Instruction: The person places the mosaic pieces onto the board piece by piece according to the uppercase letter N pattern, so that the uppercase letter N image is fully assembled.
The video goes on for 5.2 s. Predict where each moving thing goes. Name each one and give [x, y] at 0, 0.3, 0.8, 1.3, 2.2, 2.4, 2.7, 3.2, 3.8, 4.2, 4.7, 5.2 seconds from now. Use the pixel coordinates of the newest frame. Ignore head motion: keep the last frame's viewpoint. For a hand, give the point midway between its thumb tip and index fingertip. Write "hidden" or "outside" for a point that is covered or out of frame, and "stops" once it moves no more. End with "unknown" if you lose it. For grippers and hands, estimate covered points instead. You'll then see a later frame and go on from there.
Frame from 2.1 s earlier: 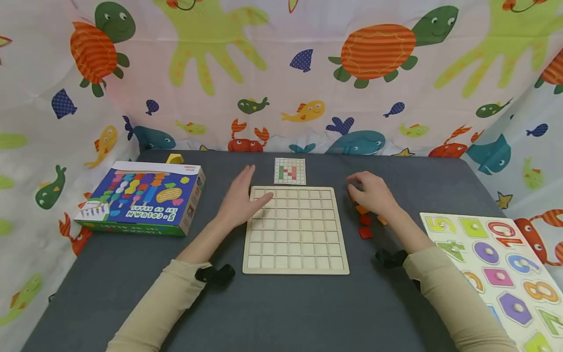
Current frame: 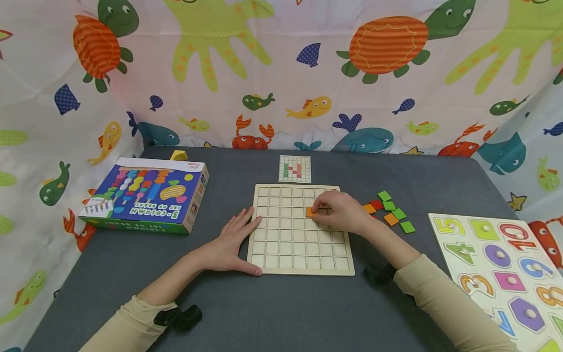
orange square tile: [369, 208] [369, 208] [367, 208] [366, 208] [364, 206] [355, 207] [335, 212] [312, 222] stops
right hand: [315, 215] [314, 215] [322, 210] [365, 206] [364, 208] [355, 207] [336, 214] [314, 226] [313, 227] [329, 217] [376, 213] [392, 220]

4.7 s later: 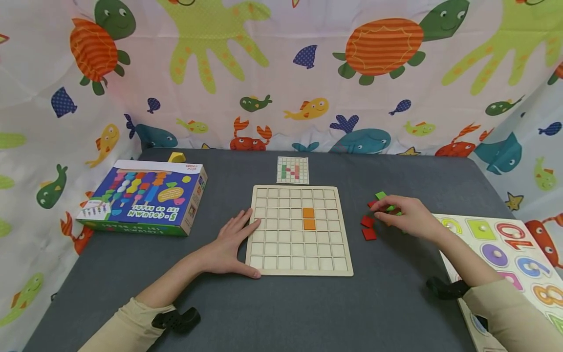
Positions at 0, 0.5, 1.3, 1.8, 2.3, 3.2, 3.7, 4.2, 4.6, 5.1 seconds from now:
orange square tile: [389, 220] [389, 220] [377, 221] [377, 221] [351, 215] [310, 236] stops
right hand: [374, 213] [389, 220] [380, 222] [378, 221] [356, 219] [316, 240] [315, 240] [326, 230] [361, 220] [368, 222]

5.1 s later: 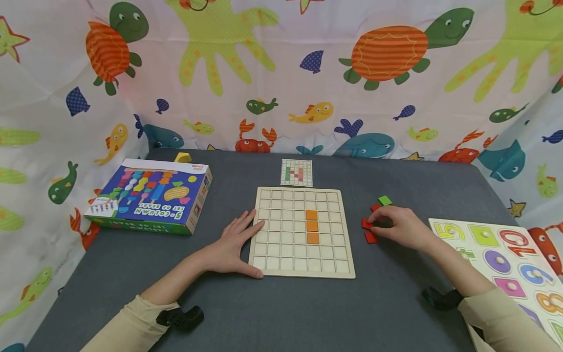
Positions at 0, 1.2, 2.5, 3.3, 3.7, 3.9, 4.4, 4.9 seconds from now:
red square tile: [367, 224] [314, 249] stops
red square tile: [371, 237] [371, 237] [371, 237] [370, 236] [353, 232] [334, 231] [301, 237] [299, 237]
right hand: [371, 226] [320, 252] [363, 240] [372, 238] [355, 235] [336, 235] [306, 241] [303, 242]

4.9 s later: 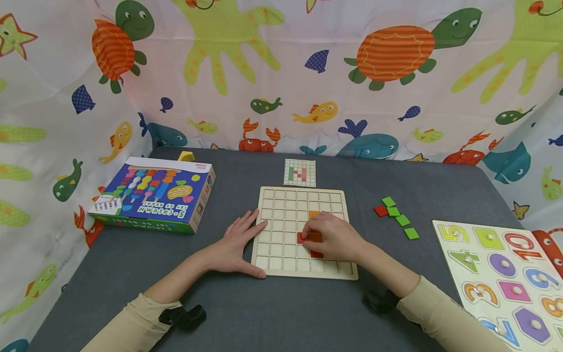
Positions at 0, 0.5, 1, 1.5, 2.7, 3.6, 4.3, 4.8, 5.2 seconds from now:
red square tile: [381, 210] [381, 210] [381, 210] [379, 209] [371, 212] [303, 220] [290, 225] stops
right hand: [306, 242] [328, 228] [376, 213] [377, 212] [372, 212] [307, 224] [295, 228] [322, 217] [354, 211]

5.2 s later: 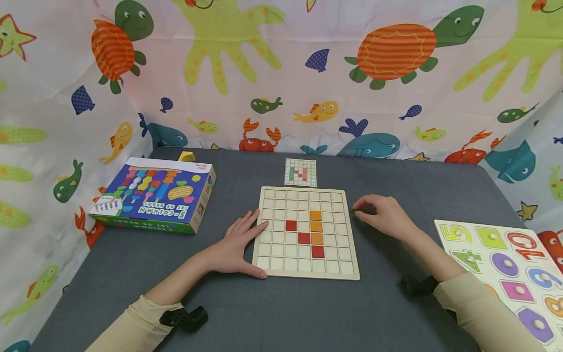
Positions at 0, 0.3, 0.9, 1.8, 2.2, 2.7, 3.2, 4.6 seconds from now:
green square tile: [389, 201] [389, 201] [381, 202] [371, 204] [353, 203] [311, 210] [283, 215] [279, 213]
right hand: [355, 210] [378, 203] [379, 203] [373, 204] [355, 203] [315, 210] [288, 216] [339, 202]

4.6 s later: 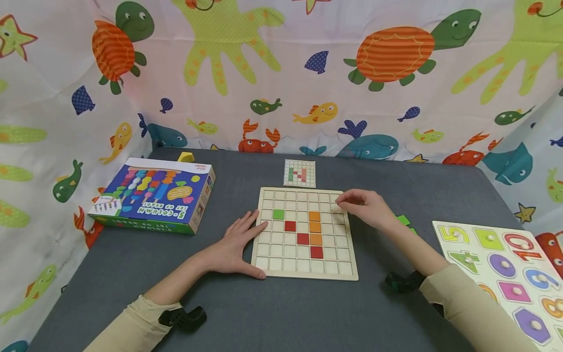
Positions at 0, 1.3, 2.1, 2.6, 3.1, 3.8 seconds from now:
green square tile: hidden [386, 214] [327, 210] [291, 221] [278, 225] [278, 225]
right hand: [338, 203] [386, 215] [329, 212] [295, 223] [283, 228] [304, 220]

